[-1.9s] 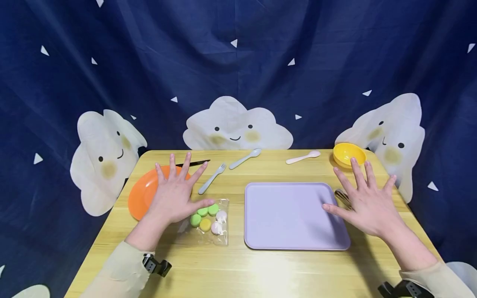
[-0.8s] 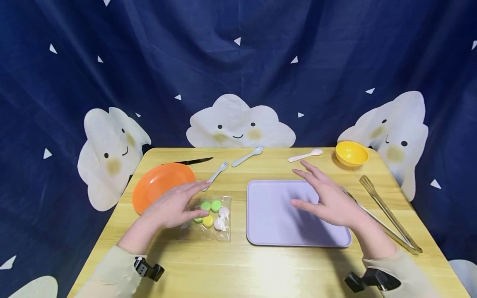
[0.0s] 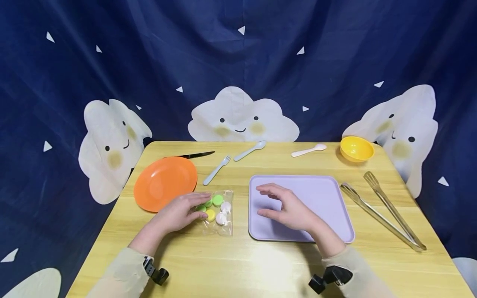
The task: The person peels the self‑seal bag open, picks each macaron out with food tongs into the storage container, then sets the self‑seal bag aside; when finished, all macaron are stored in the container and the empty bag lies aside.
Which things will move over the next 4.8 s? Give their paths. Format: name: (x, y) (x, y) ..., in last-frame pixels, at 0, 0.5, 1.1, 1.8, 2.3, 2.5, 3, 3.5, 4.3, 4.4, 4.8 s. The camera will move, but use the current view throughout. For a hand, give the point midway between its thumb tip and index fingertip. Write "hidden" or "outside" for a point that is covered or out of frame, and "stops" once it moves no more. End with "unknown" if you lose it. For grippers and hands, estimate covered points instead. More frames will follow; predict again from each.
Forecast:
right hand: (256, 202) (234, 216) (222, 233) (220, 233) (225, 224) (228, 221) (225, 225) (229, 221) (230, 219) stops

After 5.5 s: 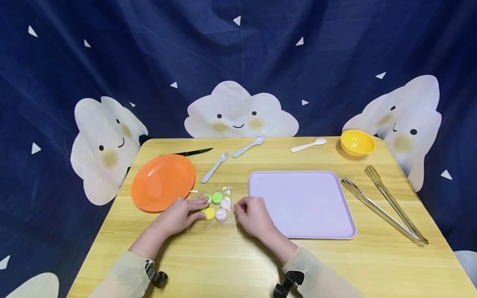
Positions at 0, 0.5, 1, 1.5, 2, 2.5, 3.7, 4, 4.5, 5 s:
left hand: (207, 211) (206, 210) (206, 210) (206, 210) (207, 210) (205, 207) (199, 206) stops
right hand: (233, 209) (230, 203) (230, 199) (237, 192) (233, 198) (232, 208) stops

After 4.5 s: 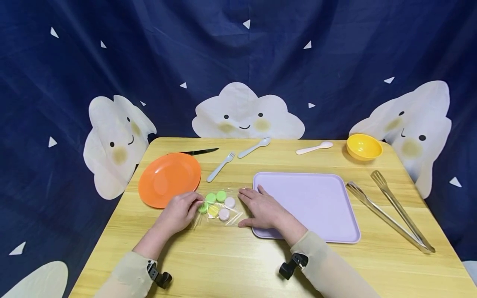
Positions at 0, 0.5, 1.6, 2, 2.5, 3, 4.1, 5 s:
metal food tongs: (395, 215) (395, 215) (395, 215) (395, 215) (395, 215) (395, 215) (375, 187) (309, 197)

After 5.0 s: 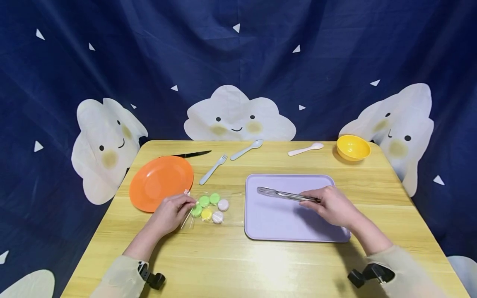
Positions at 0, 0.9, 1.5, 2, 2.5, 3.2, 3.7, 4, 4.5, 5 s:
metal food tongs: (300, 197) (263, 200) (259, 205) (259, 202) (257, 204) (281, 198) (300, 190) (301, 191) (295, 194) (274, 205)
pale pink macaron: (223, 205) (223, 205) (223, 205) (223, 205) (223, 204) (244, 194) (264, 181) (266, 183) stops
right hand: (299, 203) (261, 205) (256, 208) (257, 205) (256, 208) (279, 202) (298, 195) (299, 196) (292, 199) (272, 209)

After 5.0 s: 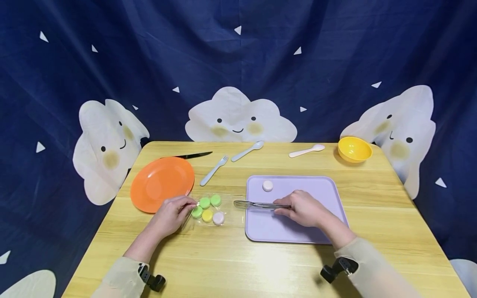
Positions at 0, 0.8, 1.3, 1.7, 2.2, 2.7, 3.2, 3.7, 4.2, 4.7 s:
metal food tongs: (274, 207) (256, 210) (254, 215) (260, 211) (287, 201) (317, 193) (324, 195) (322, 196) (303, 202) (278, 209)
pale pink macaron: (218, 218) (218, 218) (219, 217) (224, 212) (249, 195) (280, 182) (289, 184) stops
right hand: (272, 210) (254, 215) (253, 219) (259, 215) (287, 204) (317, 198) (325, 198) (320, 200) (302, 207) (277, 213)

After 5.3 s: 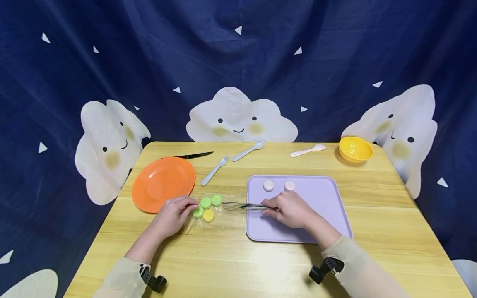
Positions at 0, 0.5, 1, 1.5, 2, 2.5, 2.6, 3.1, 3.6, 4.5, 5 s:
metal food tongs: (263, 207) (255, 204) (250, 204) (258, 204) (284, 202) (326, 195) (333, 195) (345, 200) (329, 199) (273, 207) (260, 206)
green macaron: (216, 200) (216, 200) (216, 199) (224, 199) (249, 194) (289, 179) (296, 178) (310, 183) stops
right hand: (260, 212) (253, 209) (247, 210) (257, 209) (284, 207) (323, 200) (330, 199) (344, 204) (329, 204) (271, 211) (257, 212)

